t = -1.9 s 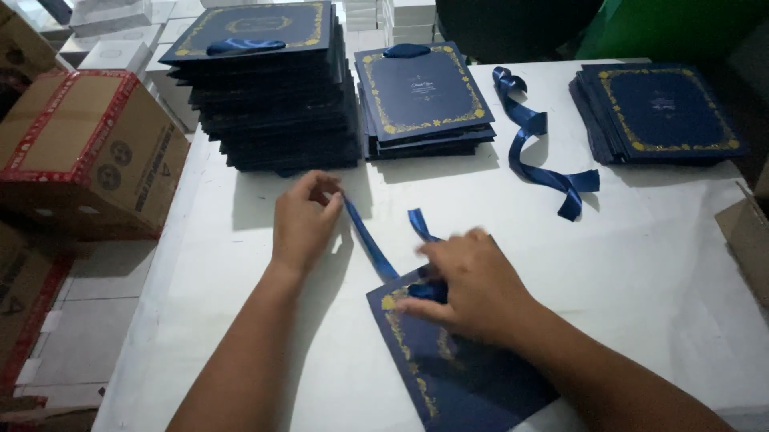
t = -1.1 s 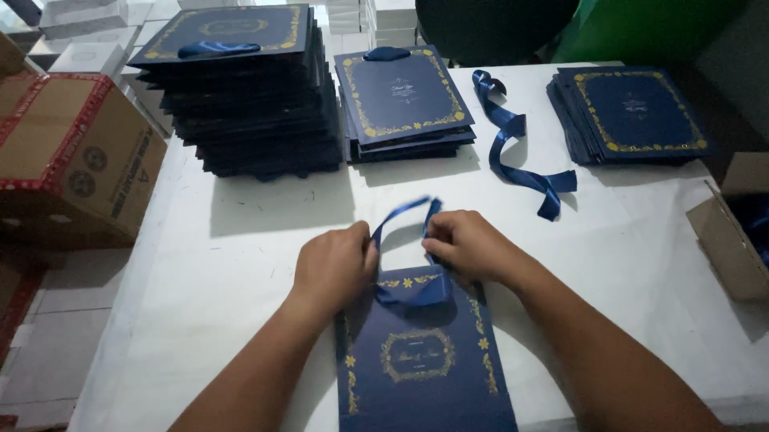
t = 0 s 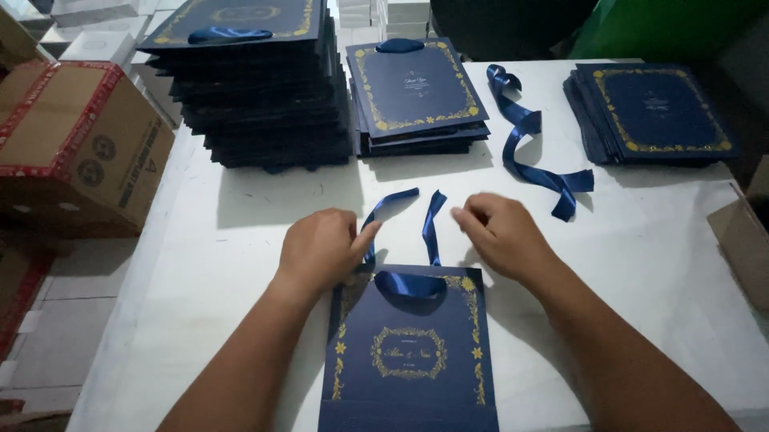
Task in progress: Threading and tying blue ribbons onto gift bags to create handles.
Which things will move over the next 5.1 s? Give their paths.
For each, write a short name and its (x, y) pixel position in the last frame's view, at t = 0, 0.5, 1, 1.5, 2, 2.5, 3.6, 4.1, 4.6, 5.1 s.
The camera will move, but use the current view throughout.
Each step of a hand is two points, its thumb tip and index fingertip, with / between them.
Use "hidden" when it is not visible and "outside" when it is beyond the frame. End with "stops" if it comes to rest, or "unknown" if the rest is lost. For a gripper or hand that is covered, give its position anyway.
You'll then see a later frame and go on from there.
navy gift bag with gold floral border: (408, 356) (424, 360) stops
blue satin ribbon: (406, 258) (410, 239) (403, 235) (398, 232) (397, 218) (392, 226) (405, 220) stops
left hand: (379, 224)/(352, 248) (374, 237)/(365, 237) (376, 212)/(362, 205) (368, 183)/(363, 175) (384, 187)/(381, 175) (380, 188)/(384, 175) (404, 185)/(412, 184) (393, 180)/(398, 181) (393, 190)/(404, 182) (395, 191)/(404, 184)
right hand: (455, 208)/(462, 233) (426, 237)/(434, 238) (449, 197)/(452, 212) (407, 199)/(409, 177) (400, 195)/(399, 192) (401, 198)/(399, 192) (403, 193)/(406, 171) (402, 189)/(396, 198) (401, 194)/(399, 204) (390, 204)/(391, 214)

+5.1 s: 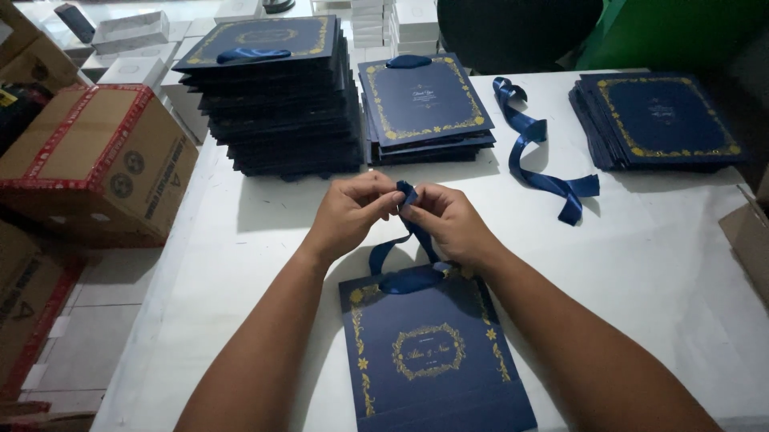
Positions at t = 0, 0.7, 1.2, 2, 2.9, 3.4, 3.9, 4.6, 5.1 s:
right hand: (396, 206)/(398, 216) (403, 201)/(404, 211) (407, 193)/(405, 195) (409, 198)/(405, 206) (409, 199)/(417, 185) (410, 197)/(416, 185) (412, 197)/(409, 188) (410, 196)/(407, 194) (410, 189)/(405, 192)

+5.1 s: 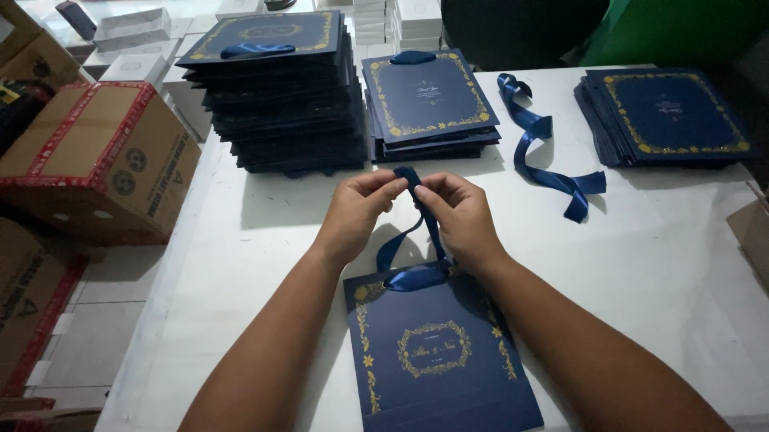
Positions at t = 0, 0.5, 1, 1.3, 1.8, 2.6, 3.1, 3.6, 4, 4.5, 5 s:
navy gift bag with gold floral border: (435, 350) (435, 350) (435, 350) (435, 350) (432, 346) (429, 292) (417, 297) stops
blue satin ribbon: (422, 218) (422, 216) (423, 218) (423, 220) (409, 220) (407, 196) (392, 213) (391, 215) (401, 203) stops
left hand: (406, 183)/(409, 176) (401, 182)/(411, 173) (412, 184)/(421, 174) (412, 186)/(417, 182) (403, 174)/(409, 176) (394, 180)/(369, 148) (383, 217)/(382, 154) (388, 211)/(347, 131) (399, 209)/(411, 138) (399, 204)/(397, 130) (401, 203)/(396, 130)
right hand: (414, 186)/(409, 189) (419, 186)/(413, 184) (418, 188)/(414, 190) (417, 192)/(414, 194) (417, 199)/(419, 186) (416, 195)/(408, 183) (395, 213)/(395, 218) (399, 221)/(404, 219) (409, 208)/(413, 206) (407, 212)/(406, 207) (412, 207)/(409, 200)

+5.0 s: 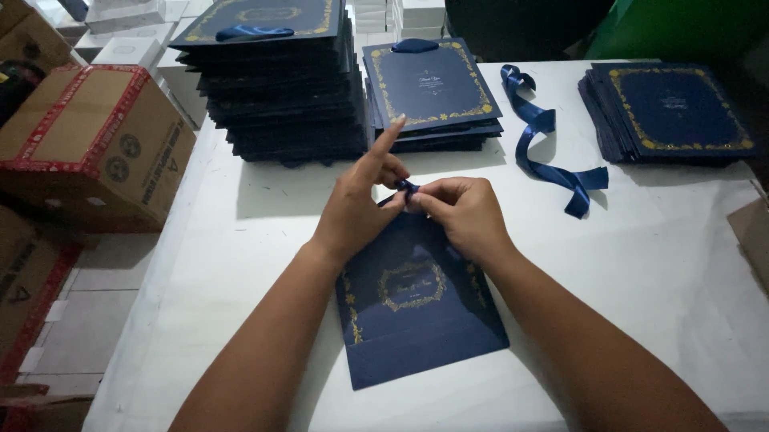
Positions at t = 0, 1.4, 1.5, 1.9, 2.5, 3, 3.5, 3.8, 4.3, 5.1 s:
navy gift bag with gold floral border: (415, 293) (425, 294) (423, 294) (421, 300) (421, 303) (421, 301) (417, 301) (417, 301) (420, 302) (491, 273)
blue satin ribbon: (407, 192) (424, 193) (423, 194) (407, 196) (411, 193) (432, 177) (434, 184) (437, 187) (442, 193) (542, 207)
left hand: (403, 195)/(399, 119) (422, 184)/(426, 173) (421, 186)/(423, 178) (406, 173)/(407, 172) (405, 170)/(409, 164) (430, 192)/(438, 188) (426, 195)/(433, 185) (425, 198)/(433, 192) (432, 199)/(441, 199) (440, 290)/(443, 274)
right hand: (414, 199)/(411, 192) (428, 191)/(432, 185) (429, 191)/(430, 185) (418, 184)/(423, 176) (416, 188)/(410, 197) (428, 180)/(429, 183) (418, 189)/(423, 168) (431, 195)/(434, 184) (443, 188)/(456, 186) (646, 125)/(688, 116)

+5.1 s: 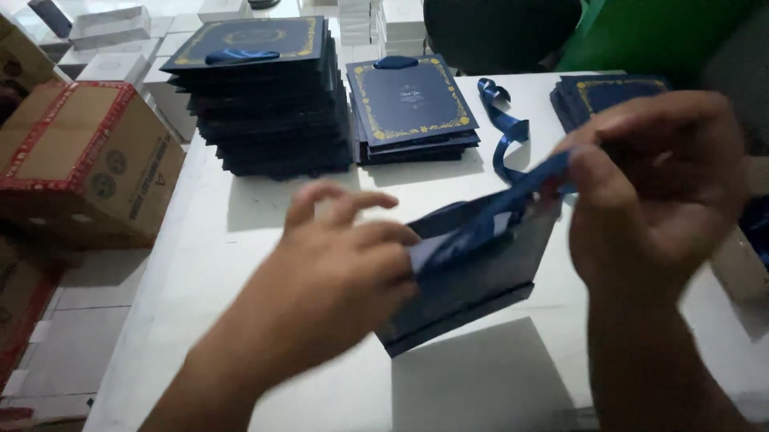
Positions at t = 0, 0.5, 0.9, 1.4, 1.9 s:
navy gift bag with gold floral border: (463, 274) (489, 348) (499, 355) (489, 330) (452, 312)
blue satin ribbon: (499, 212) (472, 376) (468, 362) (443, 361) (418, 240)
left hand: (416, 290)/(419, 276) outside/(464, 424) outside (430, 387)/(431, 357) (371, 242)/(361, 239)
right hand: (578, 142)/(608, 135) (510, 373)/(506, 338) outside/(497, 386) outside/(465, 366) (634, 323)/(548, 244)

